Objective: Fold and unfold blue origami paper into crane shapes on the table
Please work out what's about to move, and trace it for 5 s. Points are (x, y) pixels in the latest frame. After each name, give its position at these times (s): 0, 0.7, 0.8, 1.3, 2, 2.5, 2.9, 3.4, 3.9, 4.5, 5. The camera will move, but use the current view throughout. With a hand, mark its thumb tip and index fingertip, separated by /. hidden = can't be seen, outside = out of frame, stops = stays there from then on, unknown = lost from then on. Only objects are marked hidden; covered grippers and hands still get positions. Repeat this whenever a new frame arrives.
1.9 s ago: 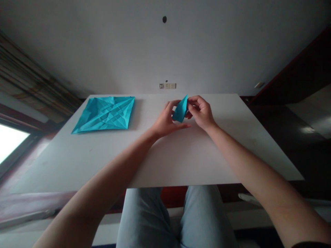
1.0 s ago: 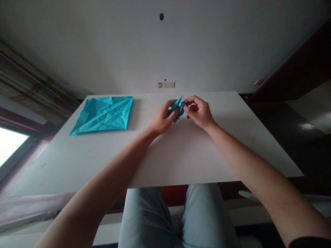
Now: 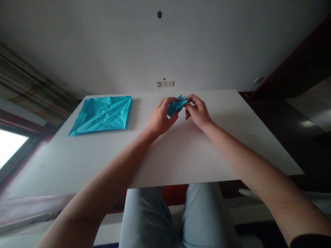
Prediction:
blue origami paper crane: (176, 106) (174, 102) (172, 101) (178, 98) (179, 97) (183, 104) (185, 103) (181, 97) (180, 98) (176, 107) (178, 106)
left hand: (179, 114)/(177, 103) (174, 100)/(170, 95) (172, 97)/(169, 94) (179, 102)/(171, 102) (180, 103)/(172, 104) (180, 108)/(171, 108) (180, 108)/(173, 108) (183, 103)/(174, 97) (179, 98)/(177, 96) (179, 101)/(172, 96) (181, 103)/(172, 92)
right hand: (178, 99)/(182, 104) (181, 98)/(185, 99) (175, 107)/(182, 103) (171, 112)/(180, 108) (178, 106)/(185, 97) (176, 110)/(186, 106) (176, 110)/(184, 105) (178, 104)/(187, 99) (177, 105)/(183, 92) (180, 107)/(180, 110) (175, 111)/(179, 95)

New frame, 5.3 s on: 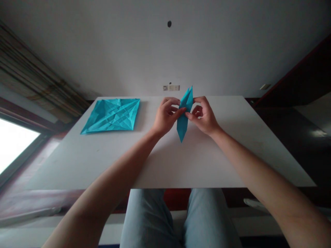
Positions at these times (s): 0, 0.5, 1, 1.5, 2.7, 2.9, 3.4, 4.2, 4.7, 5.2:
blue origami paper crane: (185, 112) (186, 111) (187, 111) (181, 107) (187, 101) (187, 104) (187, 106) (186, 111) stops
left hand: (188, 108)/(179, 107) (189, 111)/(181, 109) (191, 112)/(180, 112) (184, 98)/(172, 107) (186, 104)/(177, 109) (188, 105)/(177, 111) (186, 108)/(177, 105) (185, 113)/(180, 110) (185, 106)/(176, 103) (187, 105)/(175, 104)
right hand: (181, 116)/(188, 105) (184, 117)/(192, 103) (182, 118)/(183, 113) (177, 118)/(185, 118) (187, 107)/(192, 105) (185, 107)/(192, 102) (185, 109)/(194, 104) (184, 115)/(184, 110) (185, 112)/(188, 104) (182, 119)/(187, 110)

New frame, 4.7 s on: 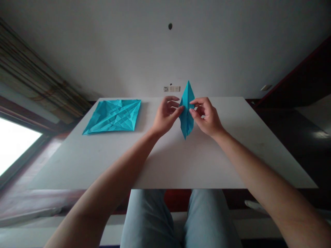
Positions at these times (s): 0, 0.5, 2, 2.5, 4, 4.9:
blue origami paper crane: (187, 110) (185, 111) (187, 113) (190, 116) (188, 112) (192, 111)
left hand: (186, 107)/(177, 104) (188, 106)/(176, 105) (192, 106)/(180, 110) (192, 111)/(178, 111) (189, 110)/(180, 106) (188, 112)/(182, 112)
right hand: (186, 113)/(189, 105) (182, 120)/(187, 111) (186, 112)/(193, 109) (189, 112)/(199, 109) (187, 106)/(194, 102) (200, 95)/(190, 99)

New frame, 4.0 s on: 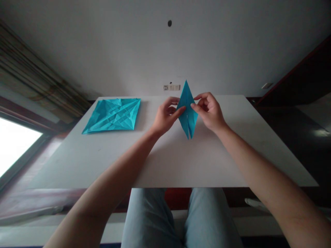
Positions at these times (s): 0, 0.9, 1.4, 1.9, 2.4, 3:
left hand: (189, 108)/(180, 105) (188, 110)/(182, 110) (189, 107)/(180, 102) (187, 102)/(177, 106) (186, 101)/(177, 105) (181, 97)/(178, 99)
right hand: (187, 104)/(194, 101) (200, 93)/(190, 98) (186, 111)/(187, 100) (183, 115)/(186, 107) (187, 109)/(187, 99) (180, 118)/(186, 92)

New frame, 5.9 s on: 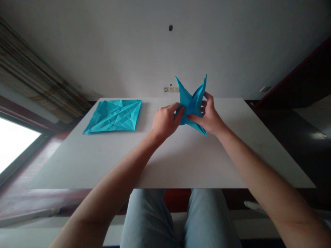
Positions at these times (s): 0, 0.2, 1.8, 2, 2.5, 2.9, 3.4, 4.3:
blue origami paper crane: (192, 107) (191, 105) (182, 88) (182, 88) (177, 86) (172, 90) (171, 83) (179, 117)
left hand: (187, 108)/(176, 116) (183, 103)/(171, 113) (177, 105)/(169, 106) (179, 103)/(173, 106) (177, 105)/(172, 105) (177, 107)/(169, 109) (169, 100)/(161, 100) (174, 106)/(173, 101)
right hand: (184, 116)/(195, 93) (193, 105)/(198, 103) (185, 114)/(190, 115) (184, 112)/(190, 110) (184, 113)/(189, 110) (184, 114)/(188, 111) (179, 128)/(182, 109) (187, 118)/(189, 115)

